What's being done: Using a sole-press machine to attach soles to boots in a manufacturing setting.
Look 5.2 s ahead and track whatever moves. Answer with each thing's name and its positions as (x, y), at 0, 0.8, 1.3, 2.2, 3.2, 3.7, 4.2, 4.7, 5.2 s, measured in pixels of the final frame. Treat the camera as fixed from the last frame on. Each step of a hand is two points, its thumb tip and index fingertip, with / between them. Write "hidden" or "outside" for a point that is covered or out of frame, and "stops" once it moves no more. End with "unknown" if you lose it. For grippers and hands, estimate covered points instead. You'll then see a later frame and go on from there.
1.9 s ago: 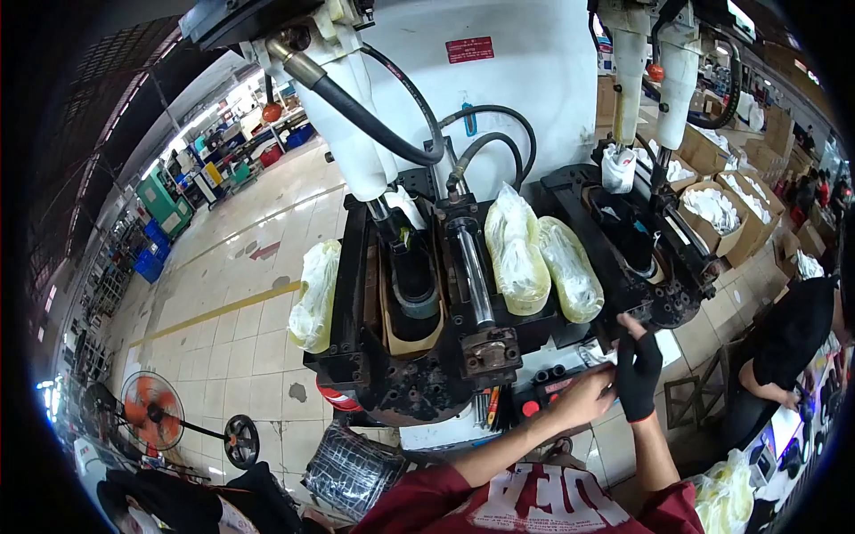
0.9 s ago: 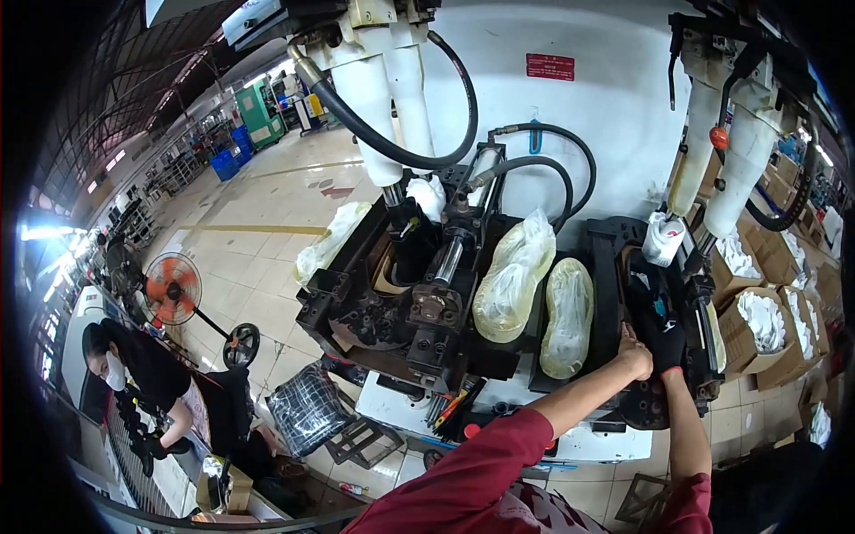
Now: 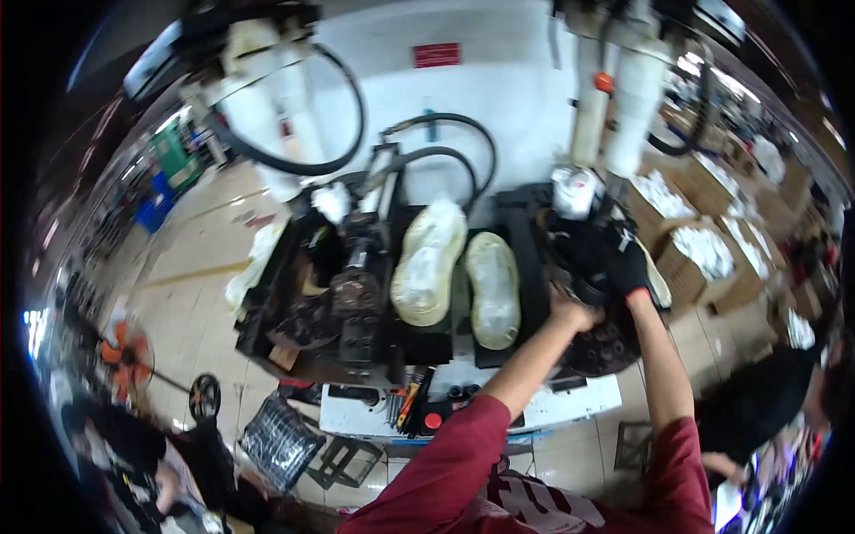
black ankle boot: (585, 256) (610, 487) outside outside outside outside outside hidden hidden
black ankle boot: hidden hidden hidden hidden outside outside outside outside (591, 410)
left hand: (589, 305)/(571, 279) (631, 472)/(644, 418) outside outside outside (486, 505)/(489, 498) (436, 482)/(433, 480) (538, 511)/outside (544, 441)/(556, 401)
right hand: (586, 248)/(590, 241) outside/(609, 528) outside unknown

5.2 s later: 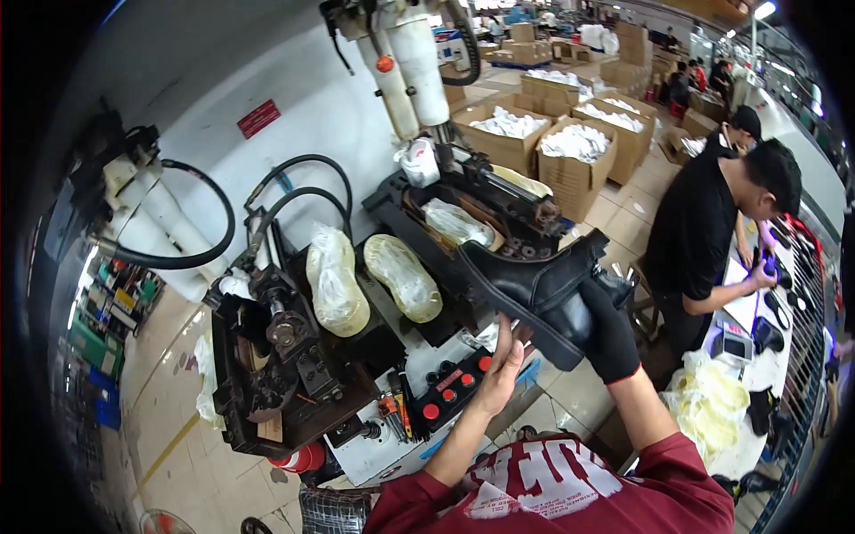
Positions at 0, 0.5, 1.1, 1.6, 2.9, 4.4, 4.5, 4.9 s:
black ankle boot: (534, 291) (463, 212) (456, 209) (465, 213) (452, 192) (463, 174) (463, 174) hidden
left hand: (520, 344)/(511, 311) (447, 457)/(449, 452) (451, 473)/(452, 475) (503, 424)/(503, 421) (531, 403)/(529, 388) (382, 496)/(387, 501) (368, 496)/(375, 503) (229, 409)/(225, 402)
right hand: (583, 289)/(571, 275) (453, 201)/(455, 194) (453, 213)/(457, 202) (457, 221)/(462, 213) (450, 192)/(458, 184) (504, 456)/(504, 454) (457, 453)/(451, 452) (286, 405)/(278, 395)

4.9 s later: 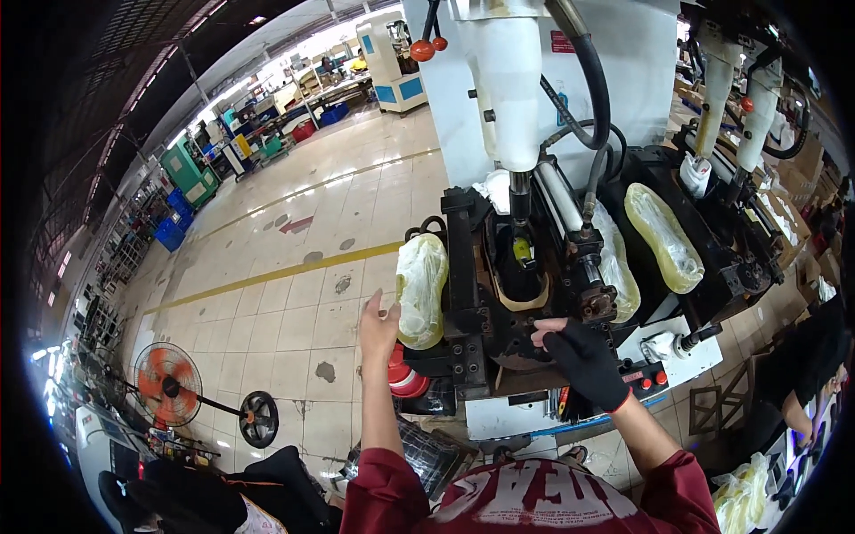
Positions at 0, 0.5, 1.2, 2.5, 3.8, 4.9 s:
black ankle boot: (517, 264) (517, 264) (515, 268) (708, 412) outside outside
left hand: (396, 306)/(389, 294) (430, 293)/(426, 287) (523, 322)/(512, 317) (712, 387)/(712, 352) (665, 490)/(670, 484) (709, 470)/(720, 452)
right hand: (551, 343)/(540, 327) (540, 317)/(550, 286) (508, 266)/(528, 252) (696, 466)/(732, 437) unknown

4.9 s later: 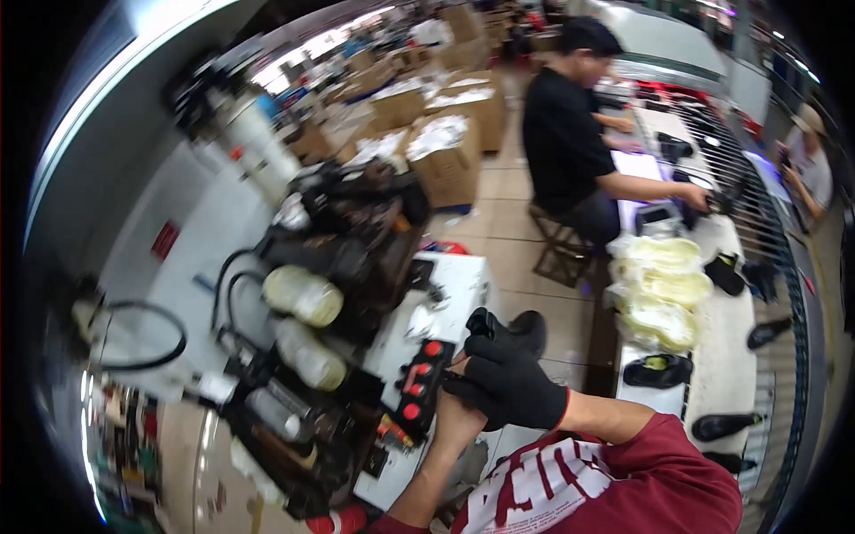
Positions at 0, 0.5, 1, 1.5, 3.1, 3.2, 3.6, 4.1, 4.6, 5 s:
black ankle boot: hidden (329, 223) (329, 223) (329, 223) (329, 223) (329, 223) (329, 223) (337, 241) (341, 236) (364, 209)
black ankle boot: (505, 344) (251, 489) (265, 421) (271, 421) (231, 414) stops
left hand: (495, 385)/(487, 363) (255, 513)/(252, 510) (258, 411)/(252, 420) (272, 410)/(269, 419) (459, 419)/(450, 405) (452, 404)/(442, 387) (387, 262)/(374, 254) (388, 260)/(376, 270) (389, 249)/(383, 252) (338, 248)/(359, 241)
right hand: (465, 392)/(460, 374) (457, 343)/(454, 347) (430, 343)/(430, 345) (415, 384)/(413, 385) (423, 391)/(412, 385) (414, 375)/(402, 367) (369, 248)/(365, 218) (340, 253)/(338, 233) (341, 218)/(344, 214) (408, 191)/(406, 188)

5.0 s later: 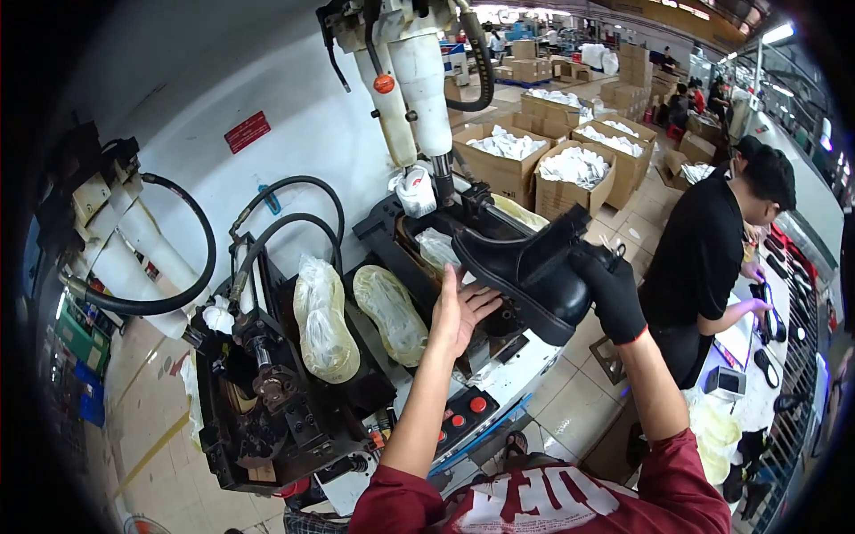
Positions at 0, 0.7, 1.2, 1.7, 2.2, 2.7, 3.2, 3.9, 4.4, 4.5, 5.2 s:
black ankle boot: hidden (642, 528) (642, 528) (642, 528) (636, 524) (609, 482) (580, 350) (574, 275) (487, 246) (468, 245) (457, 246)
black ankle boot: (532, 271) (676, 494) outside outside outside stops
left hand: (455, 267)/(478, 265) (654, 451)/(653, 412) outside (597, 517)/(601, 511) (559, 493)/(561, 490) (590, 460)/(603, 477) (534, 370)/(544, 348) (530, 307)/(539, 306) (495, 329)/(506, 331) (498, 330)/(509, 334) (521, 419)/(526, 425)
right hand: (576, 264)/(572, 253) (617, 502)/(626, 479) outside outside (635, 531)/(648, 517) (609, 523)/(601, 507) (633, 360)/(623, 346) (612, 276)/(603, 264) (503, 228)/(498, 223) (481, 229)/(479, 224) (453, 243)/(466, 240)

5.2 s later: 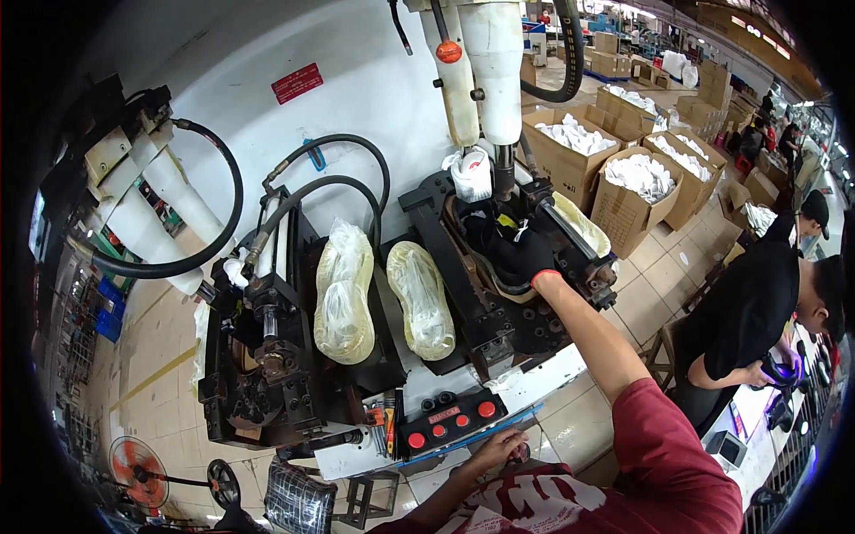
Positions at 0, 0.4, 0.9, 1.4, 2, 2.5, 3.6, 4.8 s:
black ankle boot: (500, 243) (499, 244) (485, 241) (494, 246) (511, 222) (501, 221) hidden hidden
left hand: (523, 434)/(526, 441) (529, 440)/(533, 444) (503, 437)/(501, 425) (504, 449)/(504, 425) (464, 481)/(470, 470) (449, 483)/(457, 470) (553, 483)/(551, 479) outside
right hand: (495, 239)/(510, 238) (493, 246)/(510, 250) (487, 249)/(498, 238) (504, 260)/(518, 255) (511, 229)/(527, 217) (491, 237)/(502, 235) outside unknown

